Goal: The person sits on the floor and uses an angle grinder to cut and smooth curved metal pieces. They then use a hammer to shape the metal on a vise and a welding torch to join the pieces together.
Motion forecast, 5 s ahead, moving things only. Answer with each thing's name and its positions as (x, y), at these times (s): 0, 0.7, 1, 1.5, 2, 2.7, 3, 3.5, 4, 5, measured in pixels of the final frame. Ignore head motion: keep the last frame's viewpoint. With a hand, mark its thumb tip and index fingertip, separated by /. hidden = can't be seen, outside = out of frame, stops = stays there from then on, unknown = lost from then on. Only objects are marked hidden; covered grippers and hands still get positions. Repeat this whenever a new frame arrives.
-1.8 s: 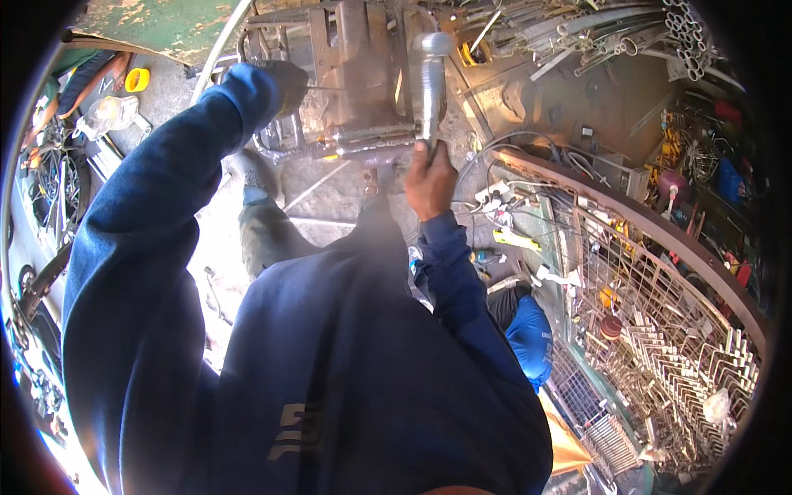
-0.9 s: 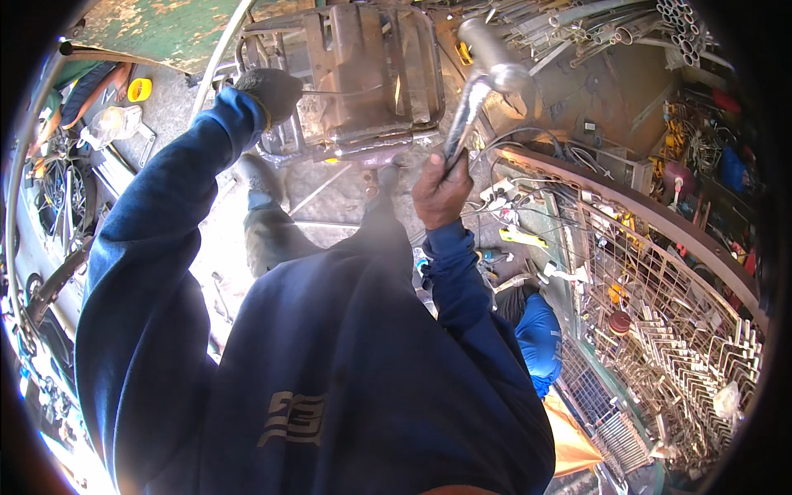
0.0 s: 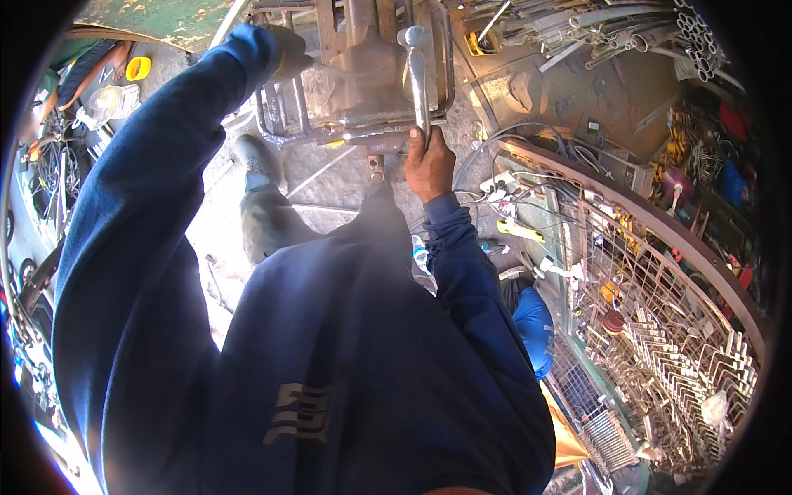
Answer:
steel hammer: (418, 84) (398, 93) (409, 76) (434, 59) (435, 53) (477, 61) (435, 90) (413, 96) (405, 95) (464, 170)
curved flat metal strip: (340, 71) (341, 70) (343, 70) (344, 70) (349, 70) (354, 79) (350, 69) (350, 69) (346, 67) (359, 73)
left hand: (312, 61)/(280, 62) (314, 58)/(281, 62) (314, 56)/(281, 62) (313, 55)/(280, 64) (316, 63)/(292, 67) (311, 79)/(302, 79) (308, 73)/(296, 72) (300, 71)/(295, 70) (304, 73)/(292, 72) (307, 100)/(307, 93)
right hand: (411, 132)/(420, 139) (400, 141)/(411, 144) (408, 126)/(419, 130) (420, 113)/(428, 118) (428, 108)/(435, 112) (444, 118)/(451, 124) (423, 138)/(429, 145) (412, 133)/(420, 137) (408, 133)/(419, 137) (450, 206)/(451, 216)

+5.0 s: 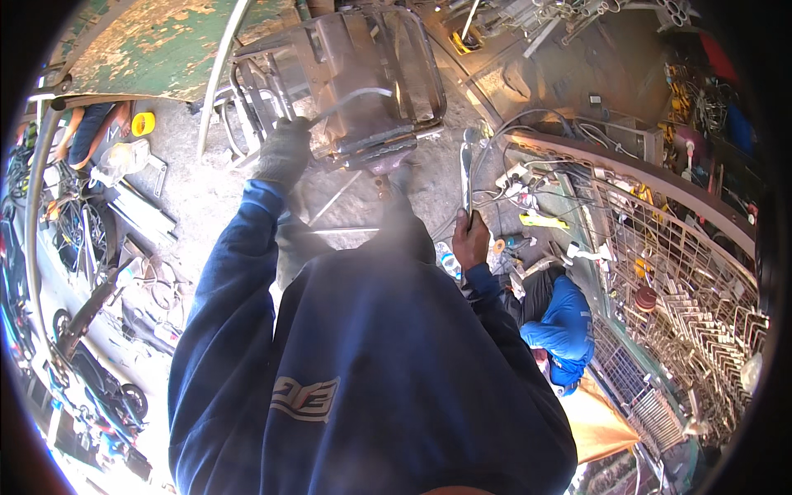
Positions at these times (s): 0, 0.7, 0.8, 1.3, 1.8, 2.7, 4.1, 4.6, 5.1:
steel hammer: (467, 173) (411, 128) (400, 123) (393, 111) (384, 115) (649, 153) (388, 115) (379, 117) (460, 91)
left hand: (304, 135)/(303, 128) (313, 126)/(307, 123) (312, 125)/(305, 125) (319, 119)/(313, 120) (321, 122)/(316, 121) stops
right hand: (459, 211)/(463, 220) (416, 177)/(425, 179) (408, 170)/(417, 171) (398, 155)/(410, 158) (402, 150)/(413, 151) (520, 130)/(506, 115) (394, 150)/(405, 154) (404, 146)/(413, 151) (412, 146)/(421, 146)

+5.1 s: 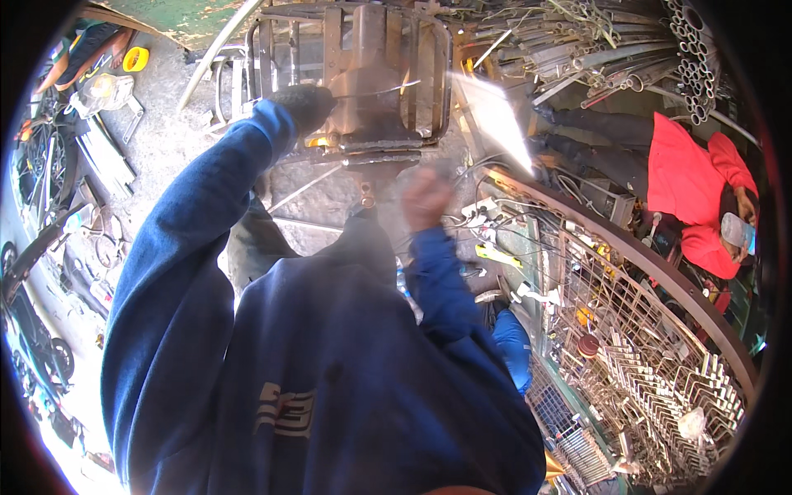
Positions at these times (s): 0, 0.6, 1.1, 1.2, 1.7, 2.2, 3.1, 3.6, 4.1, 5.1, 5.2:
steel hammer: (485, 124) (401, 129) (505, 133) (398, 129) (457, 197) (440, 176) (424, 114) (429, 115) (410, 115) (400, 131) (393, 135)
curved flat metal strip: (371, 93) (366, 95) (373, 93) (364, 98) (371, 104) (363, 99) (362, 94) (358, 100) (352, 101) stops
left hand: (332, 107)/(323, 107) (333, 105)/(326, 106) (333, 106)/(323, 109) (334, 108)/(323, 111) (326, 125)/(320, 124) (314, 118)/(311, 116) (323, 100)/(307, 108) (326, 102)/(298, 107) (323, 101)/(302, 104) (325, 105)/(307, 106) (325, 106)/(309, 106)
right hand: (423, 163)/(427, 165) (397, 162)/(405, 164) (420, 166)/(426, 165) (390, 164)/(400, 169) (441, 229)/(439, 237) (422, 217)/(426, 222) (415, 157)/(428, 152) (427, 154)/(433, 148) (423, 150)/(434, 150) (412, 160)/(425, 152) (407, 169)/(420, 161)

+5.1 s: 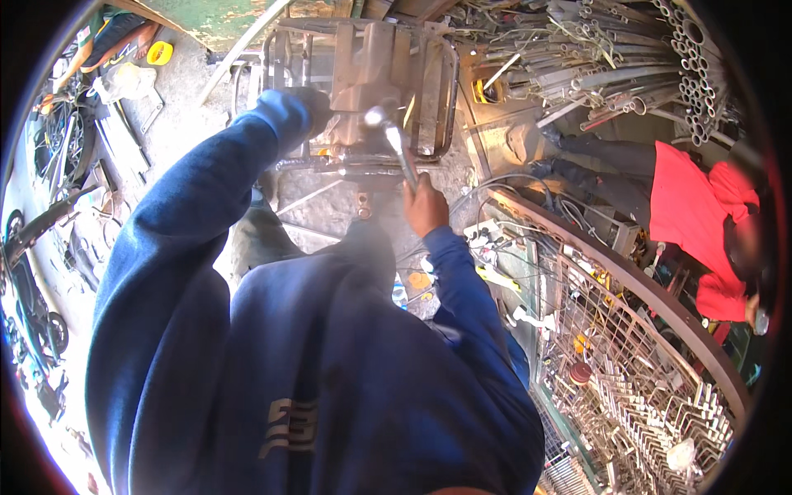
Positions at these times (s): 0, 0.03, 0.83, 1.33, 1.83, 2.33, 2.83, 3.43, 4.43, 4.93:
steel hammer: (397, 145) (391, 149) hidden hidden hidden hidden hidden (165, 196) (139, 223) (139, 223)
curved flat metal strip: (353, 113) (352, 111) outside (193, 84) (200, 348) (239, 337) (240, 352) (195, 300) (187, 264) (186, 265)
left hand: (330, 117)/(314, 116) (330, 117)/(316, 116) (263, 107)/(260, 100) (268, 180)/(260, 148) (243, 344)/(235, 328) (262, 327)/(256, 323) (259, 345)/(251, 342) (201, 302)/(205, 296) (196, 251)/(199, 254) (194, 254)/(199, 253)
right hand: (406, 173)/(420, 167) (402, 182)/(415, 175) (447, 301)/(447, 309) (468, 259)/(470, 266) (471, 190)/(479, 192) (409, 211)/(420, 207) (315, 216)/(325, 205) (172, 173)/(175, 167) (173, 260)/(172, 267) (173, 261)/(174, 265)

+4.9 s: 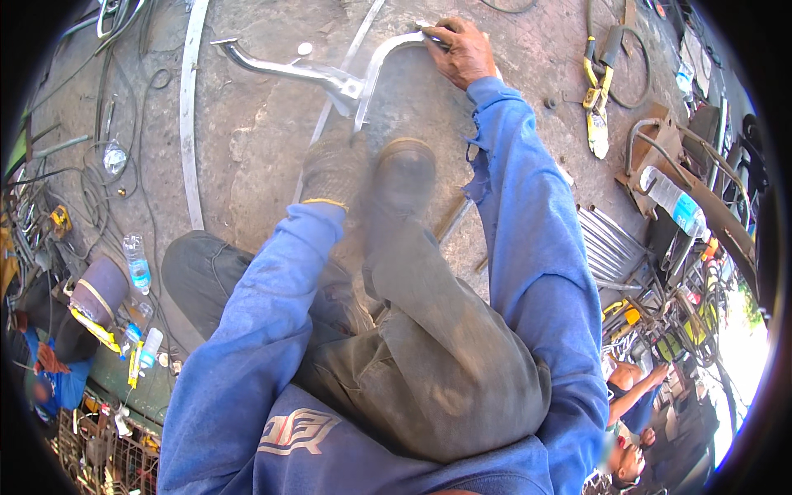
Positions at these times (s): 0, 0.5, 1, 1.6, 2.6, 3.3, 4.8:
curved flat metal strip: (375, 64) (374, 68) (378, 62) (377, 62) (375, 68) hidden outside
left hand: (359, 136)/(349, 131) (362, 136)/(353, 129) (357, 127)/(360, 132) (358, 127)/(362, 134) (360, 126)/(366, 131) (363, 124)/(367, 137) (287, 34)/(299, 47)
right hand: (428, 42)/(423, 30) (425, 43)/(427, 25) (430, 45)/(425, 31) (432, 47)/(428, 28) (426, 42)/(426, 30) (437, 96)/(452, 82) unknown

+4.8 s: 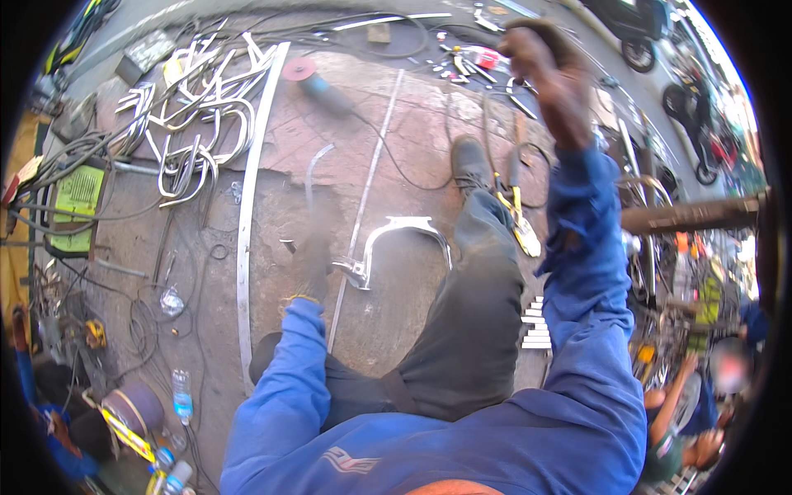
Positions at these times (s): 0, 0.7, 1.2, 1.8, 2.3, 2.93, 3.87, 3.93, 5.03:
curved flat metal strip: (309, 183) (291, 171) (351, 135) hidden hidden (352, 128) (368, 65) (371, 63) (378, 53)
teal angle grinder with red disc: (318, 88) (311, 87) (369, 80) (430, 48) (364, 52) (442, 1) (423, 42) (420, 45) (400, 54)
left hand: (315, 235)/(323, 243) (327, 201)/(337, 204) (382, 158)/(388, 161) (455, 143)/(455, 137) (405, 110)/(413, 111) (354, 148)/(352, 162) (363, 81)/(356, 93) (365, 78)/(358, 89) (371, 71)/(366, 79)
right hand: (513, 47)/(501, 35) (319, 118)/(332, 105) (377, 105)/(375, 101) (420, 68)/(406, 61) (357, 68)/(354, 62) (441, 18)/(439, 4) (427, 60)/(425, 51) (423, 62)/(422, 55) (405, 72)/(402, 69)

